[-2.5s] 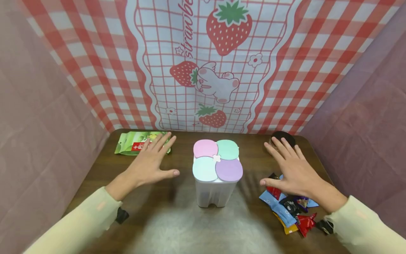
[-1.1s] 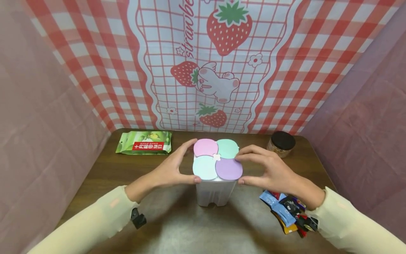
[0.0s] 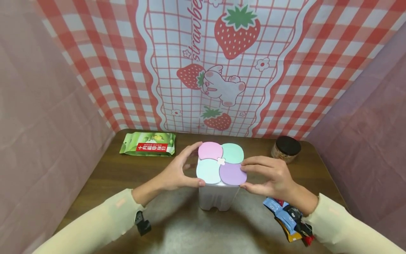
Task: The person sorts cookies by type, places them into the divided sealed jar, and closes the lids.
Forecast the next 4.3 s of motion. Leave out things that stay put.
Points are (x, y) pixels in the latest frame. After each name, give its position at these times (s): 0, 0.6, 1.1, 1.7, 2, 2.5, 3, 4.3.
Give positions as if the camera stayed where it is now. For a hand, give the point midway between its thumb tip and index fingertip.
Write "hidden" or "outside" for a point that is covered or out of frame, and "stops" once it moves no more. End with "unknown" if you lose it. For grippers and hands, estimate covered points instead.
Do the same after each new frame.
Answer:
left hand: (205, 160) (206, 161) (205, 162) (212, 157) (220, 154) (228, 163) stops
right hand: (241, 177) (243, 163) (236, 153) (236, 151) (236, 151) (236, 151) (249, 150) (283, 192)

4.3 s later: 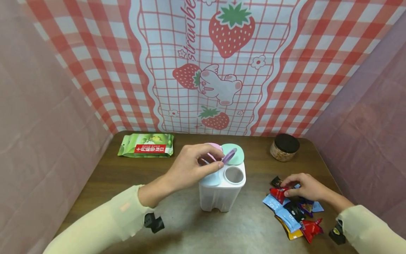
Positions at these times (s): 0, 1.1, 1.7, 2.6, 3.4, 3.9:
red triangular snack packet: (278, 194) (268, 167) (245, 165) (234, 174) stops
right hand: (282, 190) (275, 162) (257, 162) (241, 175) (237, 177) (236, 177)

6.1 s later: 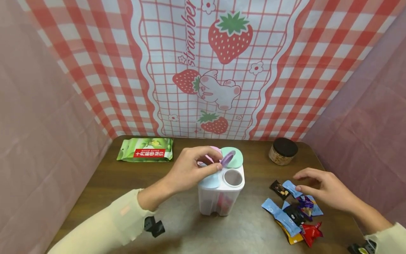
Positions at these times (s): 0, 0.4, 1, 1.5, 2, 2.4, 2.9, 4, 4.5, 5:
purple foil snack packet: (306, 207) (306, 207) (304, 206) (304, 206) (304, 198) (293, 179) (274, 166) (236, 177) stops
right hand: (294, 183) (303, 193) (303, 200) (301, 200) (300, 186) (292, 173) (274, 161) (237, 172) (233, 179) (233, 180)

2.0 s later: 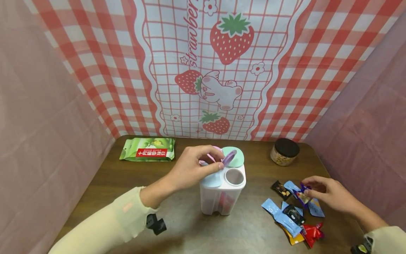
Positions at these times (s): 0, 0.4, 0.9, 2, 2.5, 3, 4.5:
purple foil snack packet: (304, 196) (292, 176) (271, 161) (235, 172) (235, 173) (232, 174) hidden
right hand: (302, 186) (293, 173) (275, 160) (238, 171) (234, 179) (234, 180) (311, 207)

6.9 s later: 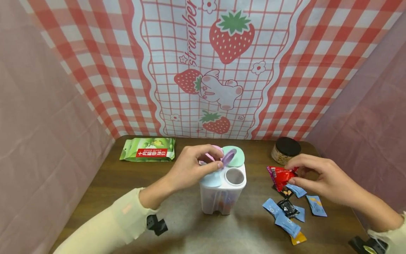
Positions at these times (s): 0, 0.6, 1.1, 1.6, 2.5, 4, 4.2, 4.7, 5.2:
red triangular snack packet: (281, 176) (249, 166) (236, 173) (237, 176) (236, 177) (234, 181) (234, 181) (234, 181) hidden
left hand: (223, 161) (223, 161) (223, 161) (223, 161) (223, 161) (224, 162) (222, 162) (207, 154) (204, 154)
right hand: (288, 177) (257, 170) (243, 176) (234, 181) (235, 178) (234, 150) (234, 152) (242, 164) (246, 180)

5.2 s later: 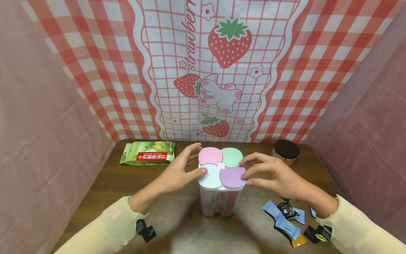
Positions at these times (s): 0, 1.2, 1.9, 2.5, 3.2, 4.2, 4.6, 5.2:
left hand: (204, 156) (206, 164) (205, 164) (202, 164) (192, 187) (188, 182) (188, 167) (194, 164)
right hand: (245, 181) (237, 165) (235, 165) (236, 164) (240, 156) (247, 165) (246, 178) (242, 183)

